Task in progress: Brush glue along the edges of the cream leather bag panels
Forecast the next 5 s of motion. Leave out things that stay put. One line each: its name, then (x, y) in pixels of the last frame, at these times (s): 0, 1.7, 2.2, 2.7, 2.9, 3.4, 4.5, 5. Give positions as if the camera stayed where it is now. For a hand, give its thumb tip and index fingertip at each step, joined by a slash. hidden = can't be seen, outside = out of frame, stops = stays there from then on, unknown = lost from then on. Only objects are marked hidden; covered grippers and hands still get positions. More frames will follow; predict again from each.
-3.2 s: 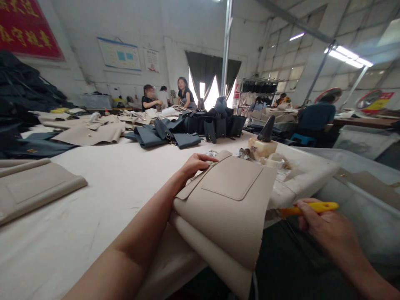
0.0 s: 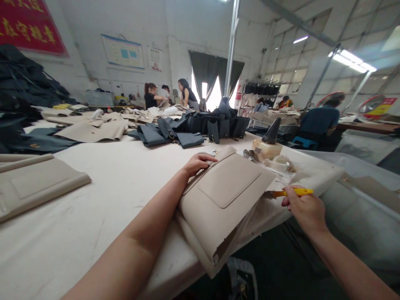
cream leather bag: (224, 200) (223, 199) (250, 171) (235, 193) (237, 196) (239, 194) (249, 163) (232, 188)
yellow-handled glue brush: (288, 193) hidden hidden (310, 252) (314, 237) (302, 280) hidden (330, 279)
left hand: (206, 168)/(217, 162) (200, 169)/(206, 163) (213, 158)/(206, 149) (203, 180)/(201, 175) (205, 180)/(200, 177) (205, 182)/(200, 178) (212, 151)/(205, 148) (194, 172)/(187, 173)

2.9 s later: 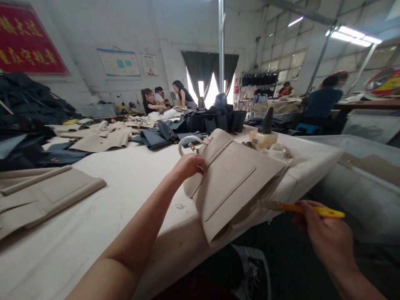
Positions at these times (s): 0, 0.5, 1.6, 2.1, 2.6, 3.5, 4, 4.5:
cream leather bag: (234, 183) (235, 182) (241, 153) (228, 177) (228, 179) (222, 179) (221, 178) (233, 178)
yellow-handled glue brush: (300, 209) (286, 242) hidden (308, 238) (296, 215) (280, 210) (294, 207) (287, 253)
left hand: (204, 172)/(199, 170) (204, 174)/(199, 171) (207, 145)/(199, 143) (193, 166)/(187, 167) (197, 167)/(190, 167) (192, 163)/(189, 167) (190, 163)/(184, 168) (200, 167)/(194, 167)
right hand: (302, 201)/(297, 209) (290, 231)/(283, 237) unknown

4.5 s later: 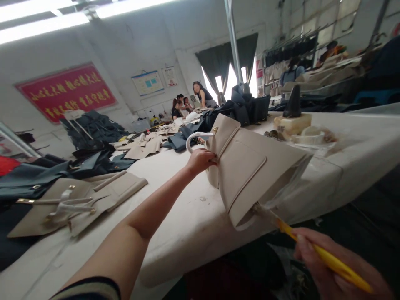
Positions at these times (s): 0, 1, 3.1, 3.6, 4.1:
cream leather bag: (251, 171) (238, 166) hidden hidden (225, 202)
yellow-handled glue brush: (303, 242) (295, 250) (313, 191) (326, 201) hidden
left hand: (216, 162)/(211, 163) (206, 167)/(199, 169) unknown
right hand: (295, 244)/(287, 237) (289, 249)/(286, 244) (313, 187)/(311, 198) (324, 194)/(320, 199) unknown

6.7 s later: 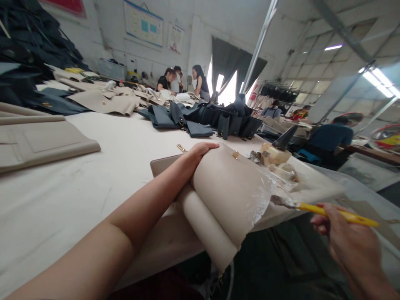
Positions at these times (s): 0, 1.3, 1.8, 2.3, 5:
yellow-handled glue brush: (322, 211) (298, 218) (294, 211) (300, 201) (307, 238)
right hand: (321, 204)/(317, 207) (291, 210)/(284, 217) (289, 202)/(283, 211) (300, 193)/(294, 198) (303, 227)/(292, 229)

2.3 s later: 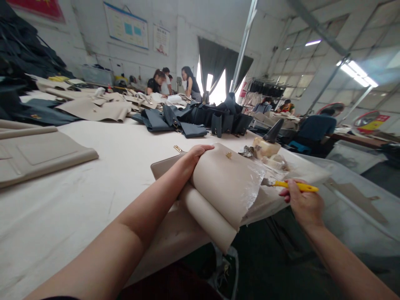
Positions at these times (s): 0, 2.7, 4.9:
cream leather bag: (219, 190) (219, 190) (239, 167)
yellow-handled glue brush: (289, 185) (295, 215) (323, 225)
left hand: (214, 149)/(219, 150) (215, 152)/(218, 151) (217, 134)/(215, 133)
right hand: (287, 178)/(284, 183) (291, 205)/(284, 210) (331, 217)/(312, 219)

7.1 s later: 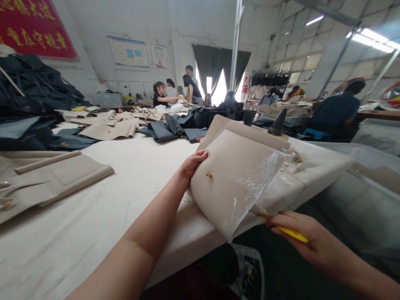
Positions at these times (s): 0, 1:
yellow-handled glue brush: (278, 225) (285, 218)
right hand: (276, 228)/(266, 231) (281, 216)/(278, 216)

